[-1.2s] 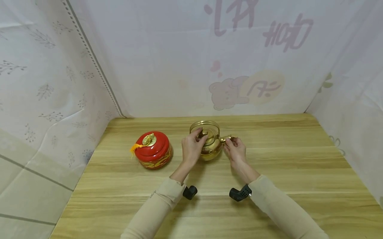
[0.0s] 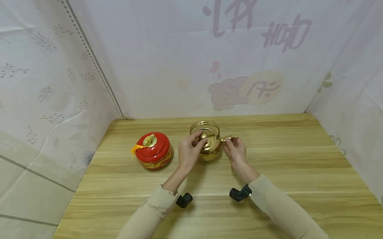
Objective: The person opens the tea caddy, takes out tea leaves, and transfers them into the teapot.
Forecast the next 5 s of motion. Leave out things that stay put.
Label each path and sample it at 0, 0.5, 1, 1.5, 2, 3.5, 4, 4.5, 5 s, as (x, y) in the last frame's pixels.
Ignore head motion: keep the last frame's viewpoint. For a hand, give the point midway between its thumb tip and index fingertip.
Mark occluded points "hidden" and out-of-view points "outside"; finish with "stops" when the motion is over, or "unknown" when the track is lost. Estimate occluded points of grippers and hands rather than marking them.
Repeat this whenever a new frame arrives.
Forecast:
round gold teapot lid: (205, 141) (204, 165) (203, 177) (203, 178) (203, 178) (193, 181) stops
left hand: (201, 135) (199, 162) (199, 174) (198, 176) (197, 174) (142, 140) stops
right hand: (223, 139) (223, 139) (223, 138) (223, 138) (226, 139) (164, 145) (159, 146) stops

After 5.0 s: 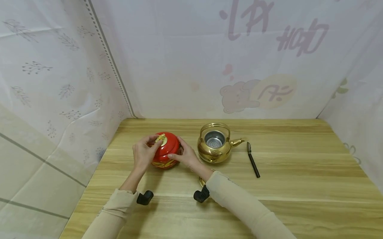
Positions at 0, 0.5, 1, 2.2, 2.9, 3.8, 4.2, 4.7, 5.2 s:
red tea caddy lid with gold ornament and tassel: (164, 144) (163, 143) (161, 142) (138, 182) (140, 187) stops
left hand: (155, 139) (154, 138) (150, 138) (128, 180) (131, 184) (131, 188) (131, 188) (131, 188) (132, 172)

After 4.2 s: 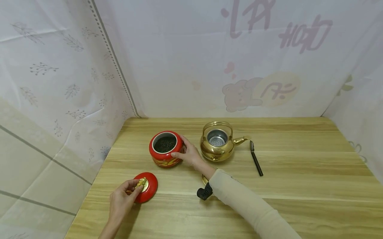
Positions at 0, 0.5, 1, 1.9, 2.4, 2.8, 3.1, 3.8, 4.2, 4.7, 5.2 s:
dark long-handled tea scoop: (256, 159) (256, 159) (256, 159) (256, 159) (256, 159) (256, 159) (255, 159) (257, 158) (261, 155) (266, 154) (225, 147)
left hand: (134, 186) (135, 186) (135, 170) (146, 147) (150, 145) stops
right hand: (171, 144) (171, 144) (175, 145) (222, 158) (257, 166) (256, 170) (256, 171) (262, 169) (267, 162) (271, 153) (231, 147)

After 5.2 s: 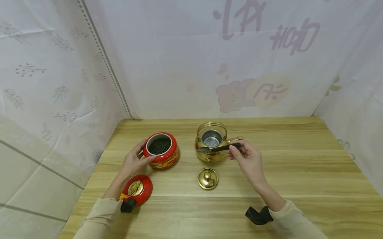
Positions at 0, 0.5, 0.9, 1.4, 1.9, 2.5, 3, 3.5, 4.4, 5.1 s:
dark long-handled tea scoop: (220, 148) (180, 141) (171, 142) (166, 142) (165, 143) (165, 144) (166, 144) (164, 144) (165, 143) (168, 143)
right hand: (226, 147) (184, 139) (170, 138) (165, 138) (163, 141) (162, 143) (162, 143) (159, 144) (159, 143) (166, 144)

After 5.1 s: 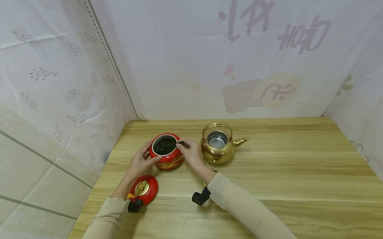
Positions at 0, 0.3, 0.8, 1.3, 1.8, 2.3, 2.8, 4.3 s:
dark long-handled tea scoop: (174, 144) (176, 145) (176, 144) (179, 142) (193, 140) (218, 141) (231, 143) (231, 140)
left hand: (151, 149) (151, 149) (151, 149) (149, 148) (156, 148) (176, 151) (190, 150) (203, 143)
right hand: (171, 144) (175, 144) (177, 144) (183, 142) (200, 141) (226, 143) (240, 144) (236, 140)

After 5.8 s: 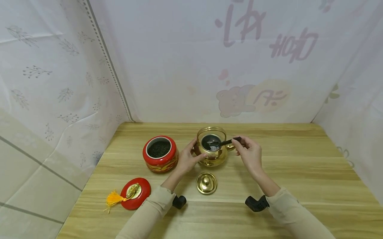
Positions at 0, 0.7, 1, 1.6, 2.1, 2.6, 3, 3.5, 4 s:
dark long-handled tea scoop: (225, 143) (223, 143) (212, 142) (184, 142) (170, 143) (168, 144) (166, 144) (164, 146) (162, 147)
left hand: (197, 146) (188, 151) (165, 155) (141, 153) (144, 153) stops
right hand: (229, 140) (230, 142) (218, 141) (188, 140) (171, 139) (168, 140) (165, 143) (161, 145) (158, 146)

